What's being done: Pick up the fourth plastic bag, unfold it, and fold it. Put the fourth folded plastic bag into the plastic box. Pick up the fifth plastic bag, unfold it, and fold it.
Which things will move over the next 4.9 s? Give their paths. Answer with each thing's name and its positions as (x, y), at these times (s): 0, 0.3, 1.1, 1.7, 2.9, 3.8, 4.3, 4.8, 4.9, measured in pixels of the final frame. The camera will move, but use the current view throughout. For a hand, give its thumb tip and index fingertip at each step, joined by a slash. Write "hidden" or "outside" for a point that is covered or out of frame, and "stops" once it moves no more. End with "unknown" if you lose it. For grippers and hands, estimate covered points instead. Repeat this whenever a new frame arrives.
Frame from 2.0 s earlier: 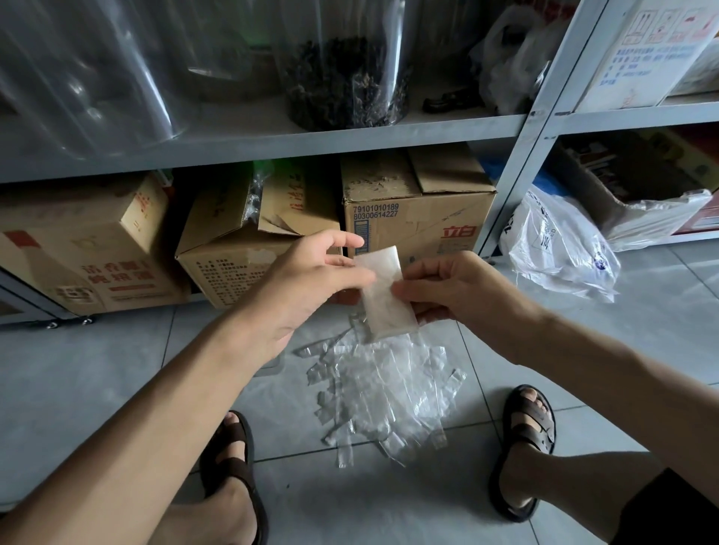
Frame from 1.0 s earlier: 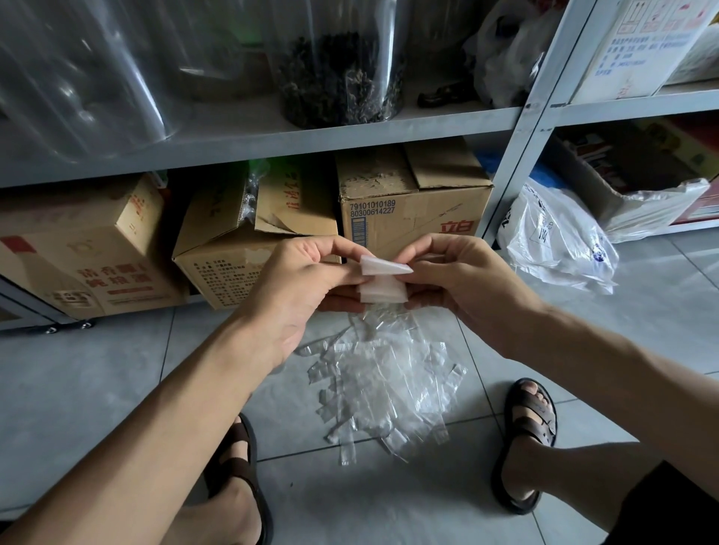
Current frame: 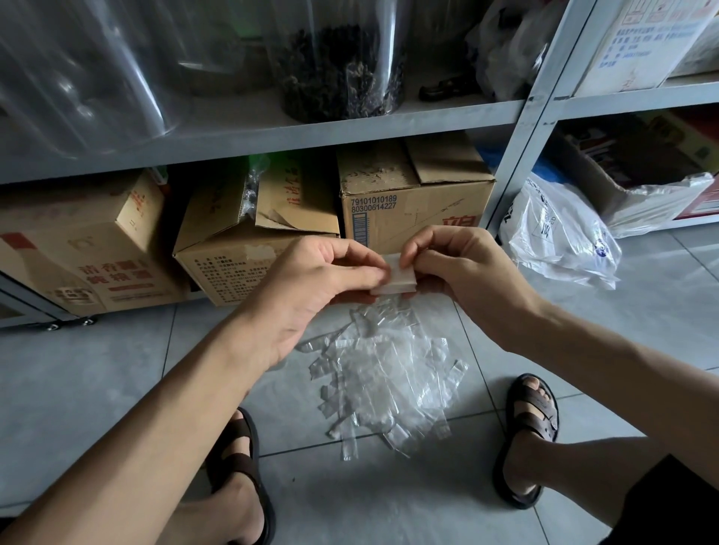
translucent plastic bag: (394, 275) (383, 285) (294, 294) (222, 325) hidden hidden hidden hidden (264, 355)
translucent plastic bag: hidden hidden hidden hidden hidden hidden (374, 348) (364, 333) (374, 308)
left hand: (383, 280)/(387, 271) (374, 285)/(380, 269) (302, 302)/(305, 281) (220, 337)/(222, 322) (241, 338)/(241, 345) (263, 340)/(261, 340) (284, 352)/(283, 351) (308, 322)/(305, 307) (319, 313)/(317, 294)
right hand: (408, 260)/(403, 268) (390, 287)/(392, 278) (307, 317)/(306, 301) (240, 328)/(230, 324) (260, 371)/(258, 367) (361, 369)/(359, 347) (367, 363)/(366, 358) (368, 316)/(368, 318) (371, 294)/(375, 297)

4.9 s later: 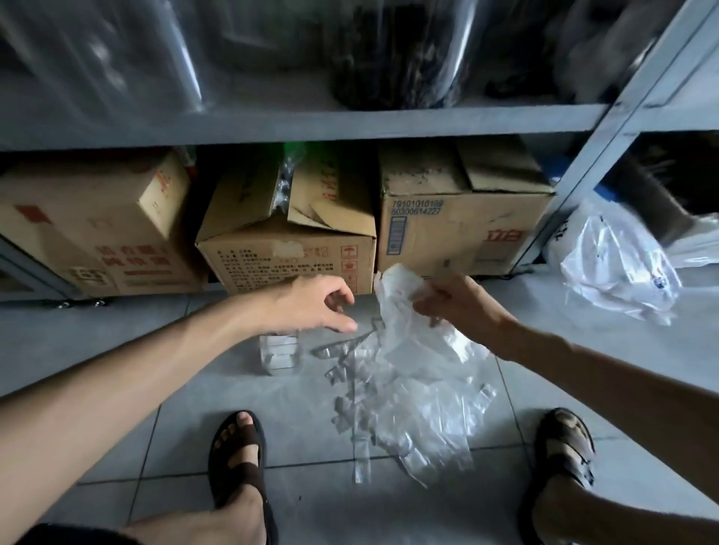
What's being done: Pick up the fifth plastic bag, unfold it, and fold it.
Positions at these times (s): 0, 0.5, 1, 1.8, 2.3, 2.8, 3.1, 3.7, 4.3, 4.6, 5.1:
translucent plastic bag: (418, 326) (555, 320) (467, 313) (471, 273) (467, 274) (465, 265) (474, 268) (474, 287) (483, 269) (464, 271) (460, 262)
left hand: (358, 328)/(356, 305) (401, 285)/(419, 319) (398, 235)/(411, 246) (402, 222)/(410, 217) (383, 217)/(397, 219) (380, 213)/(384, 206) (408, 247)/(400, 237) (391, 241)/(408, 227) (366, 234)/(400, 238) (352, 229)/(395, 231) (387, 222)/(401, 219)
right hand: (416, 310)/(420, 313) (573, 243)/(579, 274) (556, 248)/(527, 252) (563, 241)/(516, 249) (577, 234)/(546, 241) (568, 234)/(546, 221) (582, 240)/(550, 233) (591, 250)/(577, 247) (587, 264)/(579, 267) (597, 266)/(558, 276) (615, 268)/(542, 262)

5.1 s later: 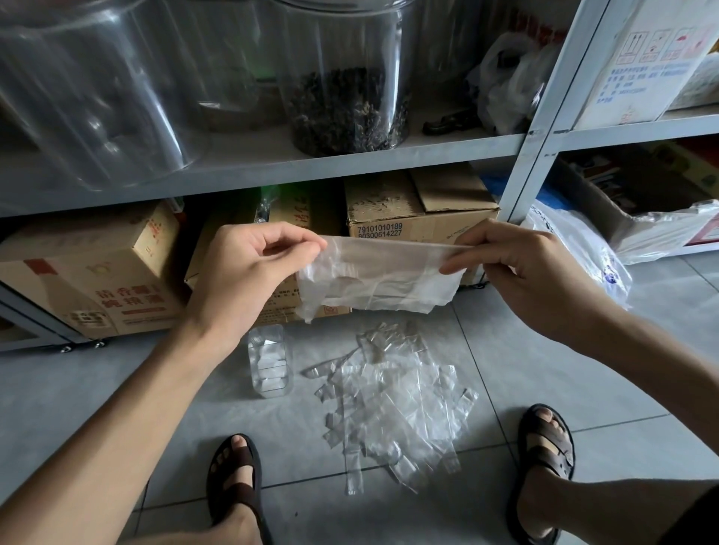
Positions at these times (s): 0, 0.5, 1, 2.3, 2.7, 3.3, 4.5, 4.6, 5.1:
translucent plastic bag: (380, 274) (380, 286) (383, 306) (431, 314) (407, 355) (391, 321) (410, 303) (408, 305) (419, 297)
left hand: (317, 249)/(326, 246) (327, 259)/(340, 251) (350, 282)/(360, 243) (404, 348)/(385, 318) (418, 330)/(400, 299) (394, 300)/(390, 296) (385, 300)/(389, 298) (391, 296)/(393, 289) (385, 299)/(388, 306)
right hand: (504, 268)/(445, 269) (450, 289)/(438, 279) (407, 286)/(401, 283) (453, 269)/(431, 271) (435, 294)/(418, 306) (413, 291)/(410, 286) (424, 247)/(427, 252) (418, 256)/(420, 259) (434, 241)/(434, 248)

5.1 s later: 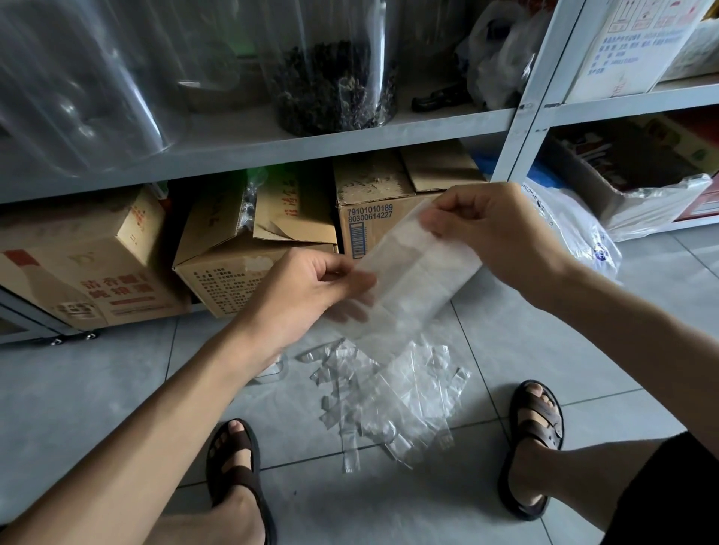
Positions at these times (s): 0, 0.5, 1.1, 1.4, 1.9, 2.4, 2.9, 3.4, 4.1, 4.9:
translucent plastic bag: (407, 275) (421, 277) (384, 267) (382, 266) (381, 265) (384, 262) (390, 256) (405, 281) (400, 283) (389, 331)
left hand: (372, 278)/(376, 286) (394, 309)/(392, 287) (374, 253)/(378, 253) (373, 250)/(379, 253) (367, 255)/(373, 258) (357, 269)/(366, 265) (358, 270)/(367, 259) (344, 267)/(366, 261) (373, 273)/(374, 259) (389, 315)/(384, 301)
right hand: (421, 218)/(421, 226) (412, 239)/(413, 239) (417, 219)/(394, 250) (401, 231)/(382, 273) (406, 257)/(397, 263) (411, 265)/(403, 264) (417, 262)/(414, 258) (430, 250)/(424, 252) (427, 232)/(411, 235) (396, 313)/(380, 277)

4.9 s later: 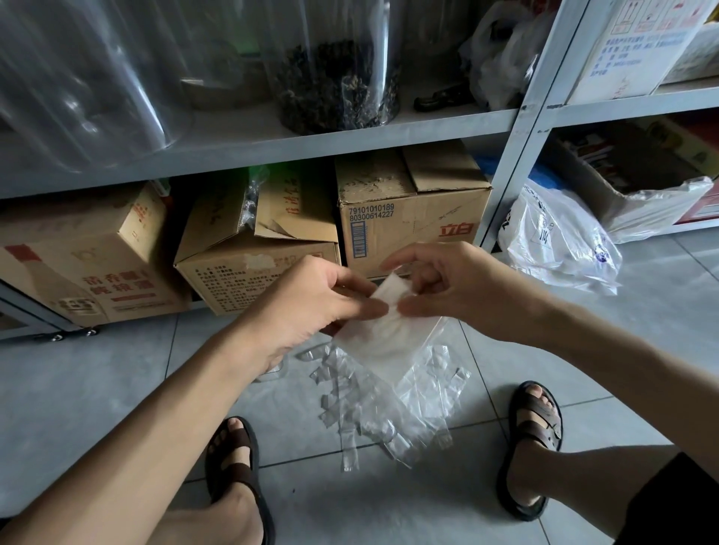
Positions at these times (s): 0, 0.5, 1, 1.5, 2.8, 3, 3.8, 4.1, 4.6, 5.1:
translucent plastic bag: (390, 328) (378, 275) (381, 275) (387, 269) (390, 277) (389, 281) (404, 299) (396, 300) (390, 282) (394, 297)
left hand: (390, 312)/(385, 298) (358, 269)/(363, 264) (364, 285)/(367, 279) (360, 283)/(365, 263) (341, 278)/(366, 278) (350, 272)/(367, 278) (379, 320)/(387, 299) (379, 321)/(383, 297) (366, 303)/(373, 279) (378, 298)/(382, 276)
right hand: (396, 311)/(381, 274) (398, 287)/(393, 279) (396, 284)/(389, 280) (405, 276)/(399, 271) (415, 274)/(413, 272) (414, 275)/(415, 279) (395, 292)/(409, 288) (403, 317)/(414, 297) (415, 305)/(418, 291) (403, 278)/(411, 266)

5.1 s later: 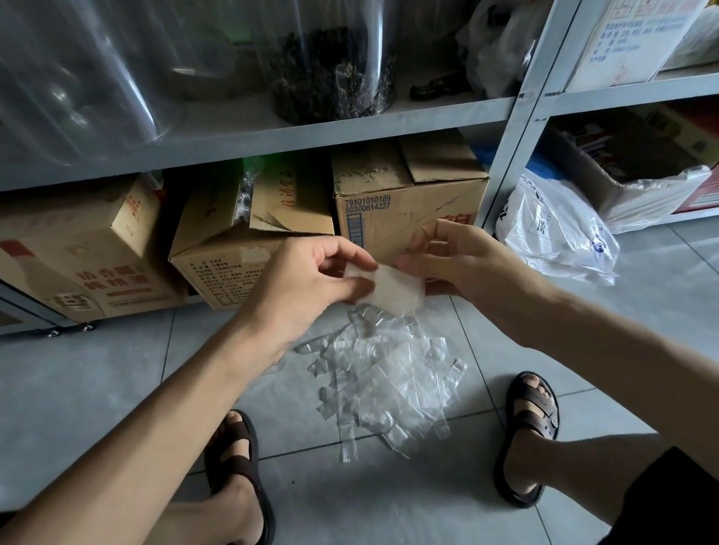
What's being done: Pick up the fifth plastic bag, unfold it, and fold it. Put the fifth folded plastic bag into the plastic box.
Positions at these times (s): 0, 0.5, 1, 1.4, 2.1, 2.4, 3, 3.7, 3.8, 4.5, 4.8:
translucent plastic bag: (390, 288) (390, 296) (383, 281) (383, 279) (383, 279) (387, 285) (381, 290) (341, 271) (325, 273) (248, 301) (250, 334)
left hand: (374, 290)/(377, 267) (378, 302)/(388, 263) (386, 288)/(374, 270) (375, 290)/(370, 276) (367, 282)/(383, 268) (358, 276)/(386, 277) (377, 297)/(377, 279) (342, 294)/(328, 253) (330, 297)/(317, 257) (241, 316)/(240, 295) (227, 345)/(237, 333)
right hand: (398, 269)/(407, 257) (395, 292)/(391, 273) (394, 295)/(389, 282) (397, 288)/(394, 280) (402, 278)/(400, 272) (404, 280)/(401, 279) (398, 275)/(386, 284) (356, 294)/(359, 282) (341, 294)/(343, 284) (257, 307)/(250, 295) (269, 336)/(260, 339)

